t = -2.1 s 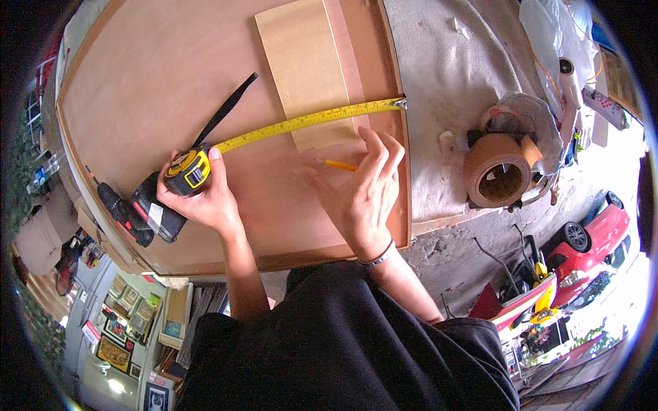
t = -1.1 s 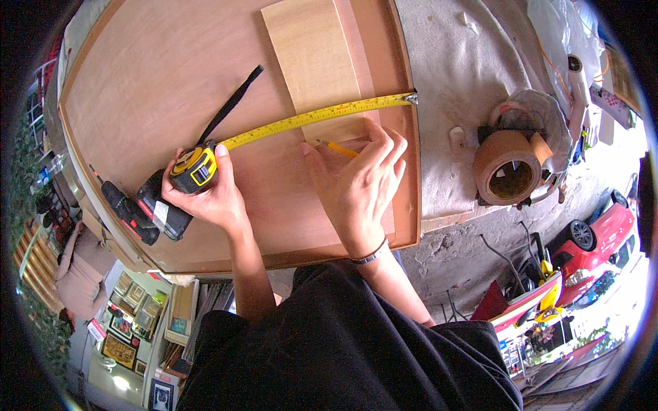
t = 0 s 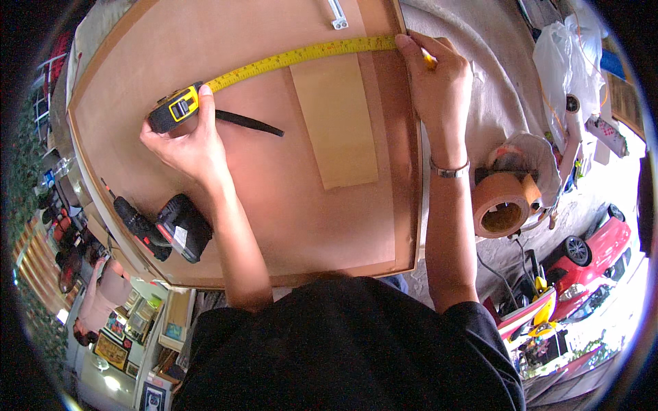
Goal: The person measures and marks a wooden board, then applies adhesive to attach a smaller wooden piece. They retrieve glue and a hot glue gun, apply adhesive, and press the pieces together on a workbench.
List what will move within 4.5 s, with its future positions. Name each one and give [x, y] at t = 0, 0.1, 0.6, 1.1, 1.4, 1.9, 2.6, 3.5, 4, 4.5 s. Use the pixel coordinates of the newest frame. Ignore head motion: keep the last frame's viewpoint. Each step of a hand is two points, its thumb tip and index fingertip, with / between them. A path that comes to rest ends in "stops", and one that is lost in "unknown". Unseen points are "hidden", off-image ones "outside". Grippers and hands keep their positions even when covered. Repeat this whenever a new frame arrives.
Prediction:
yellow and black tape measure: [175, 109] [177, 110] [159, 110] outside outside outside outside [134, 207] [261, 292] hidden
yellow pencil: [429, 61] [429, 62] [448, 87] [390, 288] [377, 283] [374, 286] [354, 292] [382, 327] [366, 310] [396, 204]
left hand: [203, 87]/[162, 108] [206, 89]/[165, 108] [196, 82]/[138, 102] outside unknown
right hand: [403, 40]/[407, 33] [401, 40]/[410, 35] [442, 76]/[440, 65] [393, 288]/[395, 282] [381, 276]/[383, 273] [377, 269]/[383, 271] [355, 275]/[359, 279] [372, 296]/[375, 298] [353, 290]/[342, 278] [383, 197]/[400, 162]

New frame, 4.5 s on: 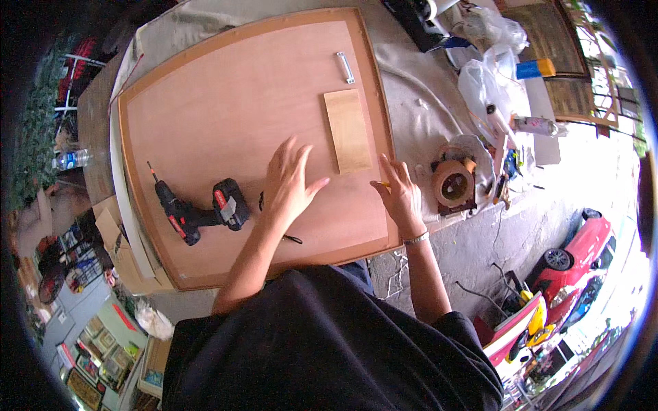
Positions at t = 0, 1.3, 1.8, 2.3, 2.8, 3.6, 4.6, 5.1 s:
yellow pencil: [383, 185] [372, 196] [365, 81] [340, 77] [383, 99] [400, 142] [410, 126] [332, 147]
left hand: [325, 179]/[310, 145] [339, 167]/[346, 119] [341, 141]/[341, 121] [346, 141]/[342, 125] [344, 141]/[342, 127] [342, 141]/[343, 123] [350, 141]/[348, 130] [344, 124]/[345, 120]
right hand: [374, 183]/[383, 157] [376, 180]/[362, 161] [354, 76]/[348, 81] [330, 82]/[330, 85] [371, 95]/[370, 89] [385, 137]/[385, 133] [384, 117]/[385, 110] [329, 146]/[325, 133]

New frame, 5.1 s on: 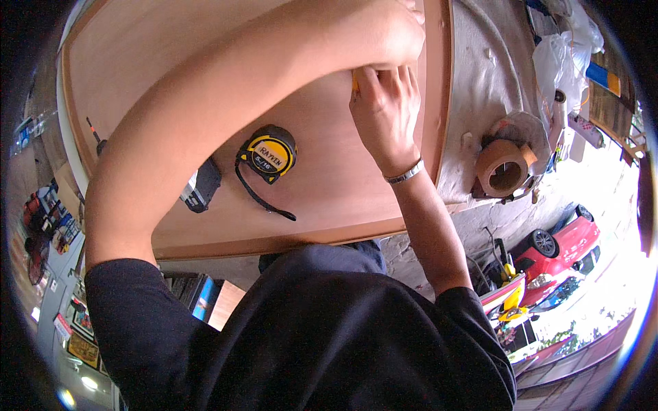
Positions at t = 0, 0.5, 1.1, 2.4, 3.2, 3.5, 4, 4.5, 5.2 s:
yellow pencil: [356, 82] [360, 106] [391, 161] [485, 88] stops
small light plywood piece: [391, 64] [394, 68] [395, 76] [382, 60] [280, 33] [221, 37] [227, 38] stops
left hand: [385, 54]/[385, 47] [389, 46]/[393, 44] [373, 79]/[378, 54] [397, 69]/[371, 48] [308, 33]/[245, 13] [247, 31]/[191, 22] [311, 181]/[292, 160] [297, 244]/[295, 230] [458, 251]/[454, 243]
right hand: [356, 81]/[353, 61] [358, 109]/[361, 77] [379, 153]/[382, 142] [404, 163]/[427, 138] [402, 164]/[423, 137] [404, 164]/[424, 138] [422, 175]/[438, 160] [373, 243]/[374, 241] [420, 247]/[418, 245]

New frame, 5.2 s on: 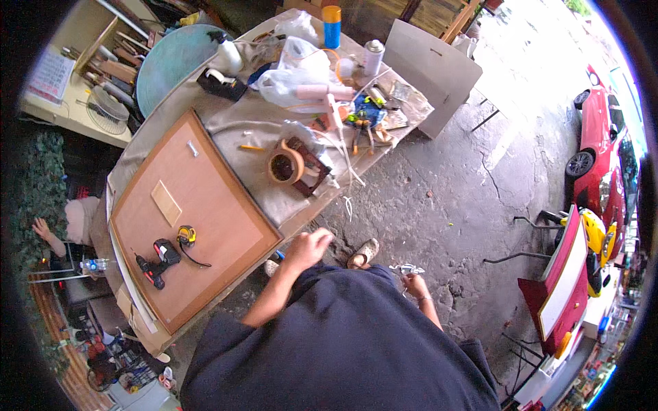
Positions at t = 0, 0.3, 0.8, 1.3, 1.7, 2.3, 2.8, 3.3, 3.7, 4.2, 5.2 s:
left hand: [330, 237]/[328, 235] [415, 217]/[415, 214] [466, 148]/[459, 151] [432, 84]/[427, 89] [401, 50]/[400, 54] [334, 10]/[337, 17] [272, 7]/[275, 11] [239, 4]/[239, 7] outside outside outside
right hand: [401, 277]/[403, 279] [458, 232]/[455, 234] [469, 240]/[467, 244] [480, 134]/[481, 142] [445, 53]/[445, 55] [388, 34]/[389, 36] outside outside outside outside outside

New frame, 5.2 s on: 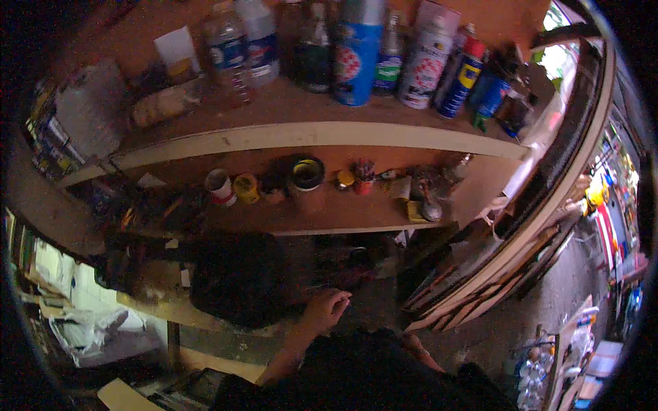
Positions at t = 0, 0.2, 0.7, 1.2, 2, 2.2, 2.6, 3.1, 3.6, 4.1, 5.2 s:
yellow and white glue packet: [401, 188] [401, 188] [401, 188] [401, 188] [401, 188] [401, 188] [401, 188] [401, 188] [401, 188] [401, 188] [449, 291]
left hand: [347, 301]/[347, 294] [337, 296]/[340, 288] [311, 290]/[310, 282] [340, 300]/[340, 294] [332, 312]/[330, 306] [329, 312]/[326, 305] [335, 319]/[333, 314] [365, 325]/[363, 319] [378, 328]/[371, 325] [393, 215]/[397, 221] [463, 288]/[466, 280]
right hand: [394, 334]/[394, 331] [392, 326]/[393, 323] [386, 313]/[387, 311] [395, 323]/[396, 321] [394, 321]/[395, 319] [392, 317]/[394, 315] [392, 319]/[394, 316] [402, 338]/[404, 336] [403, 348]/[405, 347] [410, 354]/[411, 355] [479, 286]/[475, 279]

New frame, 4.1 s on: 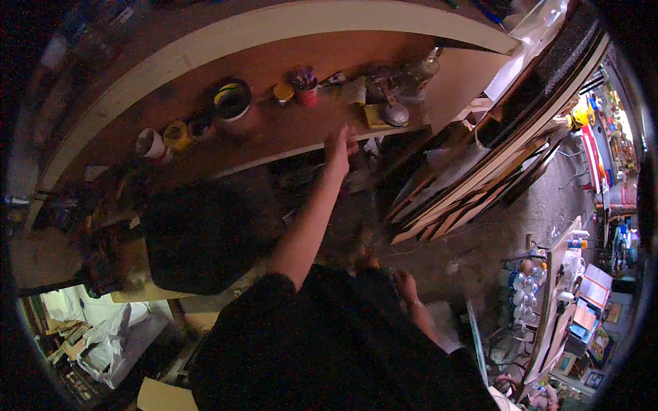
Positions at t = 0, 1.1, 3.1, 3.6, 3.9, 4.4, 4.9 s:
yellow and white glue packet: [354, 90] [426, 209] [549, 236] [558, 224] [559, 236] [577, 233] [585, 214]
left hand: [344, 124]/[351, 130] [440, 212]/[443, 201] [566, 247]/[567, 244] [574, 232]/[573, 230] [577, 240]/[574, 241] [588, 235]/[587, 233] [595, 211]/[595, 211]
right hand: [395, 274]/[396, 274] [460, 208]/[454, 197] [572, 250]/[570, 249] [579, 235]/[576, 236] [578, 244]/[575, 244] [592, 241]/[596, 242] [597, 214]/[599, 214]

